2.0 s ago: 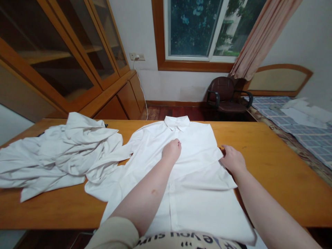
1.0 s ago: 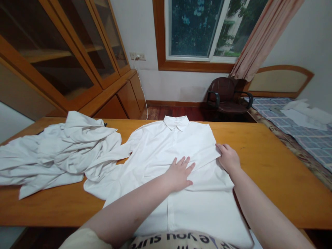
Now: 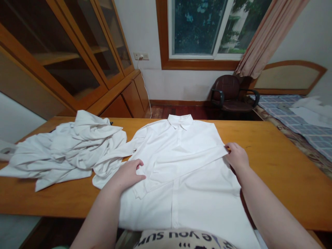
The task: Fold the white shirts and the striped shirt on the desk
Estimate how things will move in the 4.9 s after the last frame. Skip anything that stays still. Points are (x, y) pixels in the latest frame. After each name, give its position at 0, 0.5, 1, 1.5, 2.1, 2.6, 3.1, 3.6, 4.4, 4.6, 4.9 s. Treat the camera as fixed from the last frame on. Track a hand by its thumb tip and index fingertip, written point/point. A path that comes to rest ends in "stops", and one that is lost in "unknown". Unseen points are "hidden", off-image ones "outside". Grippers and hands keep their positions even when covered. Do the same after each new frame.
left hand: (143, 175)/(142, 168) (137, 158)/(134, 158) (137, 158)/(137, 159) (137, 158)/(137, 158) (138, 158)/(138, 159) (135, 156)/(133, 156) (137, 157)/(137, 157) (137, 158)/(137, 157) (136, 155)/(135, 157) (135, 155)/(134, 156) (135, 156)/(134, 154)
right hand: (228, 149)/(225, 148) (223, 153)/(221, 148) (226, 151)/(231, 158) (225, 154)/(226, 155) (228, 152)/(228, 151) (225, 156)/(227, 160) (219, 138)/(218, 139) (213, 130)/(211, 128) (215, 133)/(218, 137) (216, 138)/(220, 140) (215, 144)/(223, 137)

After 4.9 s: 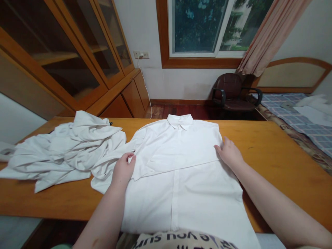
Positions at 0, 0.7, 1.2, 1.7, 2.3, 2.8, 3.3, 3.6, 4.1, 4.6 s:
left hand: (134, 157)/(133, 156) (127, 156)/(128, 152) (129, 159)/(132, 153) (148, 163)/(149, 153) (151, 167)/(153, 155) (152, 166)/(153, 154) (152, 167)/(153, 155) (141, 159)/(139, 151) (137, 158)/(137, 152) (135, 157)/(136, 154)
right hand: (216, 145)/(224, 138) (220, 155)/(218, 146) (229, 155)/(226, 155) (218, 155)/(217, 144) (209, 156)/(206, 140) (200, 138)/(203, 129) (218, 135)/(221, 128) (227, 144)/(227, 136) (219, 155)/(214, 148) (229, 149)/(230, 149)

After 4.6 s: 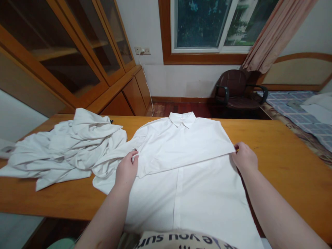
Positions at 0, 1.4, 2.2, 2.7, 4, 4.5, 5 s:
left hand: (136, 156)/(137, 153) (133, 161)/(137, 160) (154, 172)/(160, 159) stops
right hand: (233, 149)/(234, 149) (236, 156)/(233, 156) (227, 151)/(230, 158) (224, 137)/(226, 141) unknown

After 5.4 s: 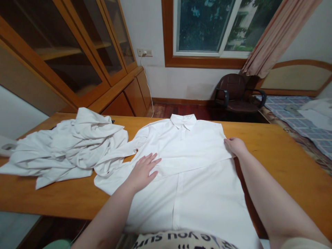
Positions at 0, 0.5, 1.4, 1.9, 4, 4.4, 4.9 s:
white collared button-up shirt: (181, 172) (180, 173) (185, 174) (186, 174) (189, 169) stops
left hand: (156, 171)/(161, 159) (174, 163)/(175, 152) (213, 148)/(212, 138) (215, 126)/(209, 124) (214, 124)/(212, 123) stops
right hand: (225, 140)/(226, 144) (218, 145)/(218, 147) (236, 144)/(234, 149) (225, 146)/(224, 147) (232, 147)/(233, 148) (234, 150)/(234, 150) (233, 152)/(232, 152)

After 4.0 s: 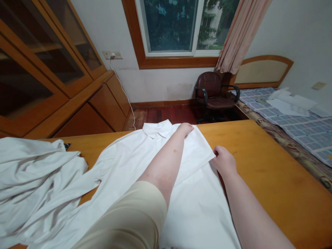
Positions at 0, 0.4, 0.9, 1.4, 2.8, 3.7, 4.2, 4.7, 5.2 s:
white collared button-up shirt: (171, 188) (172, 188) (172, 189) (172, 189) (168, 189) (169, 189) (165, 189) (160, 192) (159, 196)
left hand: (194, 129)/(192, 128) (195, 129)/(192, 129) (195, 128)/(193, 126) (191, 130)/(194, 130) (191, 134)/(188, 128) (202, 139)/(199, 133) (190, 155)/(192, 144) (121, 223)/(136, 198) (105, 234)/(120, 220)
right hand: (213, 153)/(214, 155) (216, 156)/(216, 157) (215, 160)/(214, 160) (216, 156)/(213, 159) (200, 153)/(201, 143) (209, 149)/(210, 152) (203, 153)/(200, 146) stops

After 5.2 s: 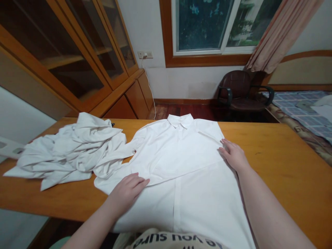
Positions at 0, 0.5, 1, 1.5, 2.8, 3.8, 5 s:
left hand: (139, 187)/(149, 182) (141, 197)/(148, 196) (140, 198)/(147, 196) (143, 195)/(145, 200) (157, 185)/(161, 170) (156, 186)/(160, 170) unknown
right hand: (221, 148)/(221, 141) (226, 147)/(224, 144) (235, 146)/(233, 150) (233, 148)/(233, 153) (198, 145)/(200, 134) (223, 144)/(225, 143) (220, 135)/(222, 140)

